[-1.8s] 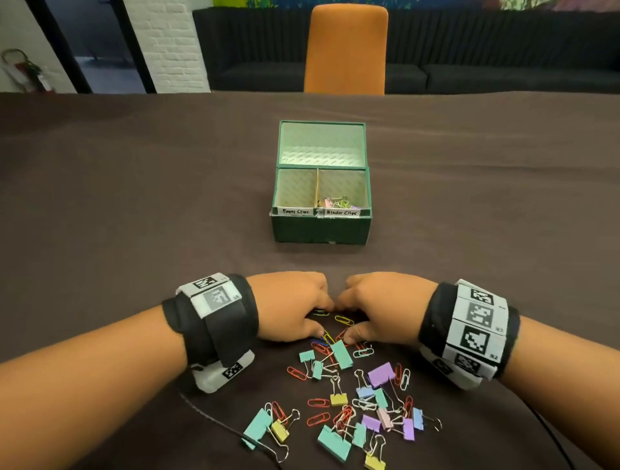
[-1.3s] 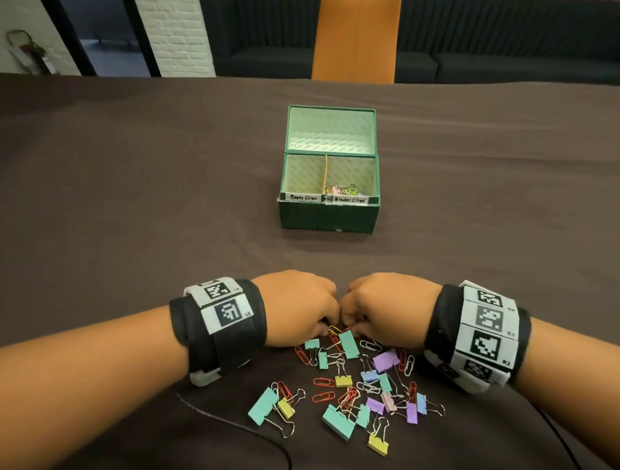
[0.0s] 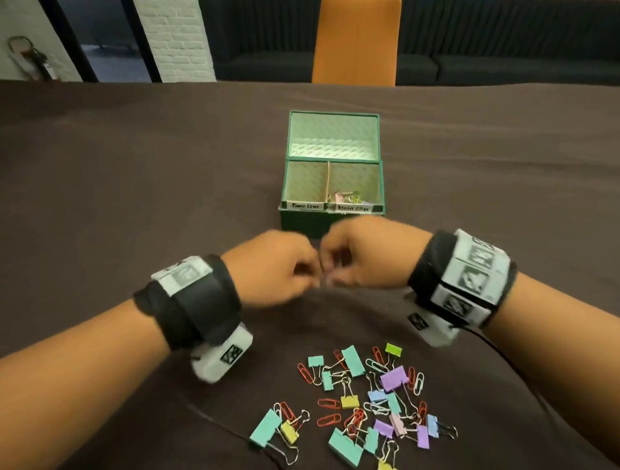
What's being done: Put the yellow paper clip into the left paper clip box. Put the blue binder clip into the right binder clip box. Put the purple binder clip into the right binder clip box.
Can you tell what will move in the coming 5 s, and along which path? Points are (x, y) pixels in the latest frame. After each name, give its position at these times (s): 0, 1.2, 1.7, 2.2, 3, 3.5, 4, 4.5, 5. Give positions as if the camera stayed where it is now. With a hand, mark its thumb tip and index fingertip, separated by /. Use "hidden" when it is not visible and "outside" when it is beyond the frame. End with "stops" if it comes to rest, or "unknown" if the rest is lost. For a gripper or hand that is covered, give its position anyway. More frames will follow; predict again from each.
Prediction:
large teal binder clip: (265, 427) (300, 267) (335, 197) hidden hidden hidden hidden hidden hidden
large teal binder clip: (353, 361) (363, 206) hidden hidden hidden hidden hidden hidden hidden
large purple binder clip: (393, 379) (393, 379) (393, 379) (390, 377) (354, 198) stops
small teal binder clip: (327, 381) (327, 381) (327, 381) (323, 377) (337, 317) (384, 303) (422, 292) (414, 300) hidden
lime green binder clip: (393, 350) (393, 350) (393, 350) (393, 350) (393, 350) (402, 332) hidden hidden hidden
light blue binder clip: (377, 395) (377, 395) (377, 395) (377, 395) (377, 395) (377, 395) (340, 374) (342, 356) hidden
left hand: (317, 283)/(320, 276) (303, 288)/(306, 258) (331, 201)/(328, 194) (322, 371)/(323, 361) (330, 316)/(329, 317) (363, 201)/(347, 212) (349, 392)/(346, 372) (346, 359)/(346, 357) (365, 164)/(363, 168)
right hand: (327, 280)/(330, 270) (367, 214)/(361, 198) (375, 269)/(371, 251) (381, 395)/(374, 375) (363, 245)/(367, 231) (401, 334)/(397, 325) (367, 177)/(366, 151) (416, 303)/(410, 301) (372, 182)/(372, 180)

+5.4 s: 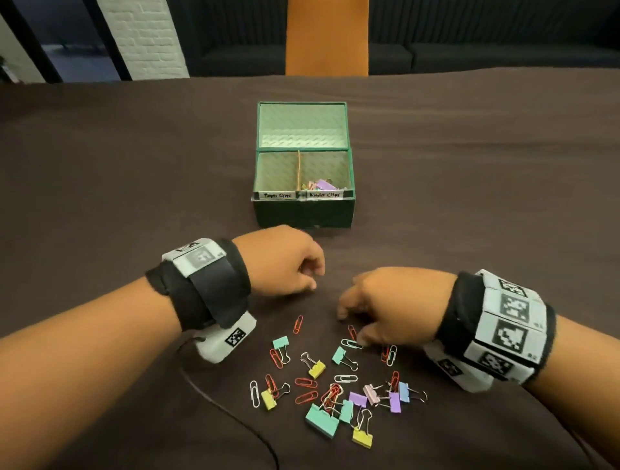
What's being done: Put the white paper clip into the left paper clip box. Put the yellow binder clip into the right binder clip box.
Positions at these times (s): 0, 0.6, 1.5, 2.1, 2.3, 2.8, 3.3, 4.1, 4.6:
small teal binder clip: (339, 356) (339, 356) (339, 356) (339, 356) (339, 356) (339, 356) (339, 356) (339, 356) (334, 342)
white paper clip: (391, 356) (391, 356) (396, 352) (396, 355) (399, 359) (390, 338) (283, 158) hidden hidden
white paper clip: (255, 393) (255, 393) (255, 393) (255, 393) (254, 398) (255, 392) (257, 211) hidden hidden
orange paper clip: (276, 359) (276, 359) (268, 371) hidden hidden hidden hidden hidden hidden
left hand: (316, 286)/(320, 275) (286, 331)/(291, 332) (233, 380)/(252, 384) (258, 395)/(279, 379) (255, 396)/(268, 392) (252, 389)/(250, 386) (252, 208)/(248, 219) (283, 249)/(291, 242) (274, 341)/(272, 334)
right hand: (355, 340)/(334, 319) (381, 328)/(369, 336) (394, 361)/(396, 359) (391, 365)/(389, 361) (397, 366)/(390, 363) (400, 343)/(392, 345) (285, 166)/(276, 161) (339, 354)/(323, 348) (342, 341)/(329, 341)

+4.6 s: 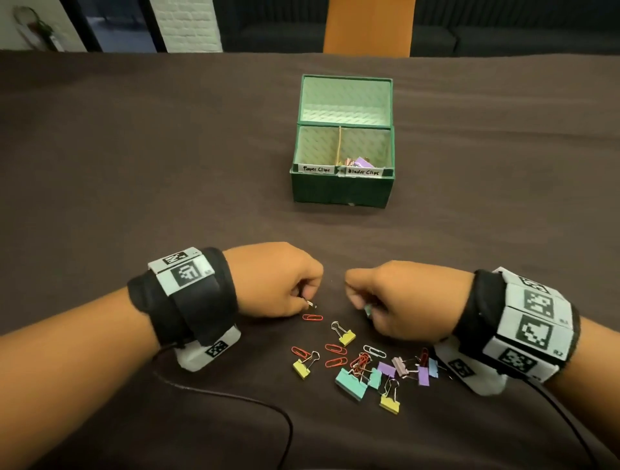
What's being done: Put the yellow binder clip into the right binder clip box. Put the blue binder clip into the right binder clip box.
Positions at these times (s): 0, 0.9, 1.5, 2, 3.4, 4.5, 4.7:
small teal binder clip: (369, 310) (356, 189) hidden hidden hidden hidden hidden
small teal binder clip: (375, 378) (375, 378) (375, 378) (375, 378) (347, 331) (354, 357) (353, 353)
light blue binder clip: (433, 368) (433, 368) (433, 368) (433, 368) (441, 369) (425, 271) (388, 154)
small purple binder clip: (423, 376) (423, 376) (423, 376) (423, 376) (423, 376) (441, 257) hidden
yellow binder clip: (301, 369) (306, 345) (331, 223) hidden hidden hidden hidden
left hand: (308, 305)/(307, 298) (310, 352)/(308, 341) (327, 228)/(324, 226) (367, 161)/(369, 127) (343, 331)/(349, 327) (349, 356)/(349, 355) (352, 351)/(352, 350)
right hand: (376, 310)/(364, 309) (361, 191)/(373, 193) (375, 216)/(375, 204) (422, 318)/(397, 281) (432, 407)/(423, 361) (427, 284)/(435, 271) (384, 159)/(394, 157)

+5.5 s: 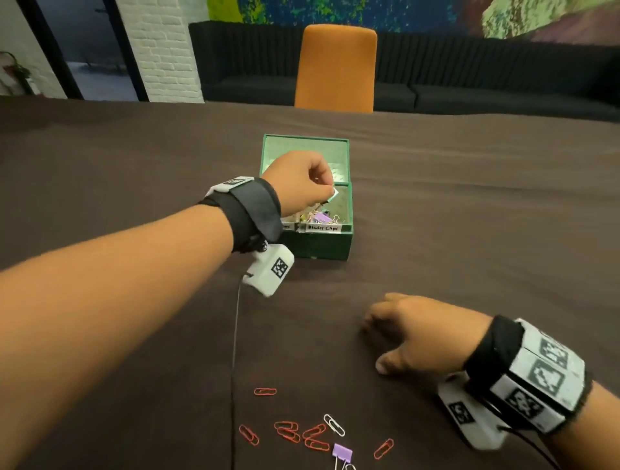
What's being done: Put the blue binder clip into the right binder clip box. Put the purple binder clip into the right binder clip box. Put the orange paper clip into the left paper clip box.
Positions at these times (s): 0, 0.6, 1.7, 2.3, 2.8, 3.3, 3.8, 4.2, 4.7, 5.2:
large teal binder clip: (330, 194) (318, 219) (318, 219) hidden hidden hidden hidden hidden hidden hidden
small purple binder clip: (342, 453) (342, 453) (336, 468) (324, 191) (315, 215) stops
white paper clip: (334, 424) (334, 424) hidden (311, 425) (304, 414) (278, 362) (271, 327) (282, 195) hidden hidden
bunch of orange paper clips: (316, 438) (316, 438) hidden (313, 433) (309, 424) (273, 365) (267, 330) (278, 197) hidden hidden
red paper clip: (384, 449) (384, 449) (384, 449) (384, 449) (384, 449) hidden hidden hidden (291, 216) hidden
left hand: (329, 190)/(328, 187) (291, 351)/(304, 324) (320, 457)/(333, 426) (309, 432)/(308, 427) (296, 413)/(293, 413) (272, 366)/(270, 365) (263, 334)/(260, 333) (279, 202)/(275, 204) (275, 205)/(281, 200) (228, 200)/(235, 199)
right hand: (377, 371)/(364, 327) (369, 368)/(362, 341) outside (327, 200)/(316, 204) (338, 201)/(322, 198) (379, 462)/(377, 452) (303, 443)/(249, 422) (313, 457)/(318, 456) (304, 223)/(293, 223) (285, 235)/(282, 236)

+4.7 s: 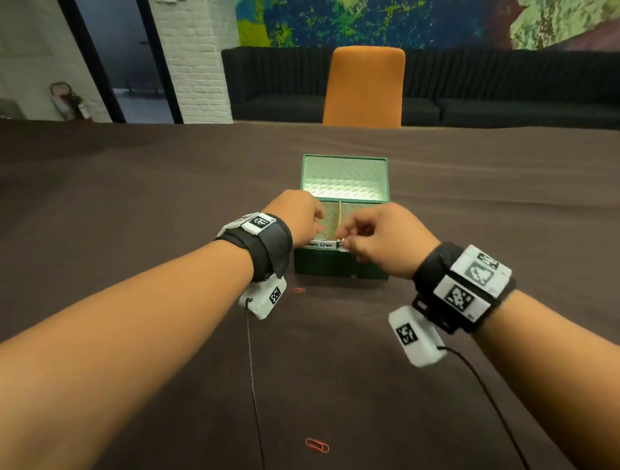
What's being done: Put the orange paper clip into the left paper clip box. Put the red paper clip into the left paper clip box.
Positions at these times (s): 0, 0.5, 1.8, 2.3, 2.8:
green box lid: (345, 178) (345, 178) (345, 178) (345, 174) (349, 211)
left hand: (316, 224)/(322, 219) (271, 218)/(276, 217) (301, 215)/(304, 208) (294, 161)/(299, 186) (271, 153)/(306, 187)
right hand: (350, 243)/(340, 244) (330, 254)/(326, 255) (375, 215)/(370, 199) (398, 161)/(371, 189) (457, 159)/(398, 177)

